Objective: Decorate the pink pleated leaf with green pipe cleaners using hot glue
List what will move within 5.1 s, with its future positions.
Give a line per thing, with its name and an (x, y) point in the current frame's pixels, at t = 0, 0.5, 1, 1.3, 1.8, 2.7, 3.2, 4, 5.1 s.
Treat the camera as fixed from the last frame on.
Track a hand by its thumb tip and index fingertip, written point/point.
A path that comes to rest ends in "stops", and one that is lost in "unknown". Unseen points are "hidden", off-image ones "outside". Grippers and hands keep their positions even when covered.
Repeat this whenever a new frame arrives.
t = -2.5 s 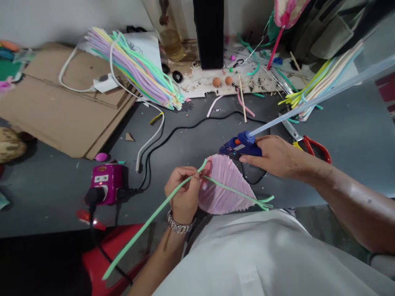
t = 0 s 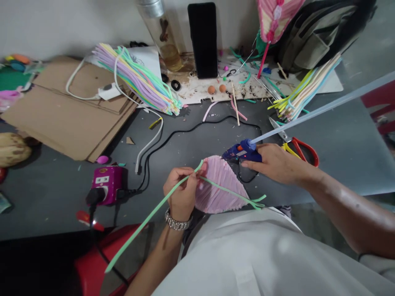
blue hot glue gun: (246, 151) (344, 130) (337, 143) (334, 143) stops
pink pleated leaf: (219, 187) (216, 187) (215, 193) (215, 198) (214, 189) (217, 187) (219, 187) stops
long green pipe cleaner: (154, 212) (164, 199) (164, 203) (164, 206) (229, 163) (239, 139) (245, 139) (235, 170) (234, 170)
right hand: (242, 161)/(255, 166) (322, 140)/(321, 145) (343, 150)/(348, 155) (222, 180)/(213, 172) (211, 157)/(205, 159) (221, 152)/(221, 154) (225, 148)/(225, 152) (223, 155)/(223, 160) (227, 157)/(225, 162)

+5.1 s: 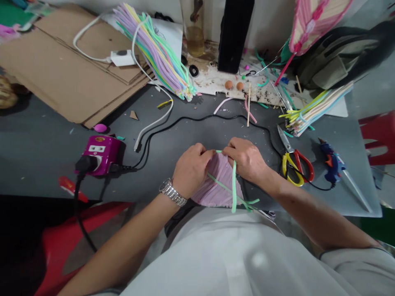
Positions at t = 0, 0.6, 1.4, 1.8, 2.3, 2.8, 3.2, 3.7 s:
long green pipe cleaner: (235, 169) (240, 170) (238, 171) (236, 170) (237, 171) (240, 171) (245, 172) (245, 177)
left hand: (207, 159)/(215, 154) (211, 160)/(216, 151) (78, 130)/(121, 151) (200, 146)/(202, 140) (206, 131)/(205, 136) (216, 158)/(221, 156) (215, 158)/(222, 155) (217, 161)/(224, 158)
right hand: (231, 154)/(227, 159) (233, 154)/(228, 158) (233, 155)/(228, 159) (232, 156)/(228, 159) (232, 156)/(228, 159) (232, 156)/(228, 160) (235, 157)/(229, 160) (236, 161)/(230, 164)

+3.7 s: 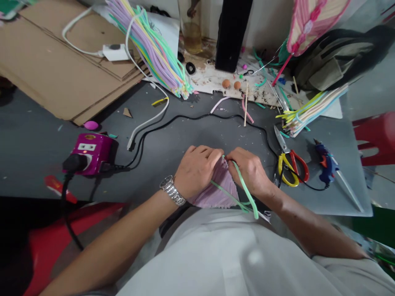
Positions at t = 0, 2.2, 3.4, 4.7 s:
pink pleated leaf: (219, 187) (208, 173) (206, 177) (207, 182)
long green pipe cleaner: (241, 178) (229, 183) (229, 185) (231, 178)
right hand: (232, 161)/(226, 164) (227, 169)/(225, 170) stops

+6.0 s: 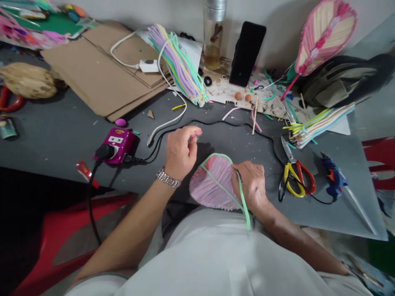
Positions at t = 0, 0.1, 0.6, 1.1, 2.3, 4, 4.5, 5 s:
pink pleated leaf: (214, 183) (217, 185) (220, 186) (220, 185) (214, 183) (215, 195) stops
long green pipe cleaner: (239, 183) (239, 182) (239, 183) (239, 183) (240, 185) (246, 189) stops
left hand: (196, 140)/(201, 133) (203, 150)/(211, 141) (216, 164)/(220, 143) (216, 164)/(218, 142) (144, 140)/(143, 136) outside/(284, 256) (270, 286)/(273, 282) (260, 284)/(261, 259)
right hand: (234, 172)/(231, 172) (234, 171)/(231, 172) (234, 171)/(231, 173) (233, 172)/(230, 174) (237, 177)/(233, 171) (299, 263)/(260, 230) (261, 237)/(244, 223) (270, 234)/(267, 235)

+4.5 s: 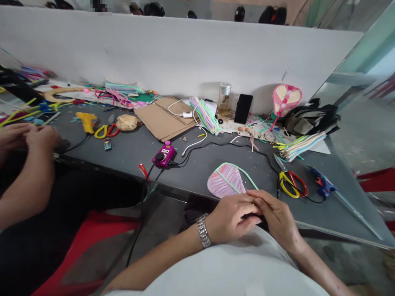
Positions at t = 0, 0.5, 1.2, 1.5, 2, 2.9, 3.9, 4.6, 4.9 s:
pink pleated leaf: (226, 180) (226, 180) (227, 184) (225, 184) (240, 179) (254, 182) (243, 184) stops
long green pipe cleaner: (244, 172) (244, 172) (245, 174) (245, 174) (259, 168) (253, 170) (259, 177) (248, 164) (246, 164)
left hand: (262, 221)/(266, 225) (254, 212)/(256, 209) (211, 168)/(213, 168) (218, 162)/(215, 169) (234, 168)/(229, 170) (246, 176)/(245, 179) (231, 172)/(236, 164) (237, 163)/(237, 162) (238, 164)/(236, 165)
right hand: (256, 199)/(246, 194) (266, 207)/(266, 214) (250, 204)/(250, 209) (252, 204)/(251, 211) (266, 201)/(266, 199) (264, 176)/(257, 171) (267, 161)/(269, 167) (252, 167)/(249, 169) (251, 167)/(247, 169)

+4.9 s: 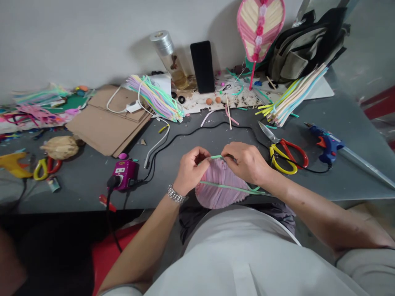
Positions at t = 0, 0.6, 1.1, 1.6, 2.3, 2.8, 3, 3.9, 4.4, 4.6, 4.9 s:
long green pipe cleaner: (221, 156) (221, 160) (221, 161) (225, 166) (223, 166) (221, 168) (223, 168) (234, 166) stops
left hand: (211, 159)/(209, 160) (205, 162)/(207, 160) (211, 164)/(214, 166) (210, 164)/(213, 165) (201, 170)/(208, 160) (202, 172)/(200, 151) (180, 166)/(179, 156) (188, 163)/(196, 162) (150, 166)/(160, 165) (150, 164)/(148, 168) (201, 162)/(200, 161)
right hand: (229, 157)/(224, 162) (228, 160)/(224, 162) (230, 161)/(225, 164) (235, 168)/(229, 169) (234, 168)/(230, 169) (234, 171)/(230, 173) (235, 172)/(230, 173) (207, 176)/(202, 176) (296, 133)/(289, 150) unknown

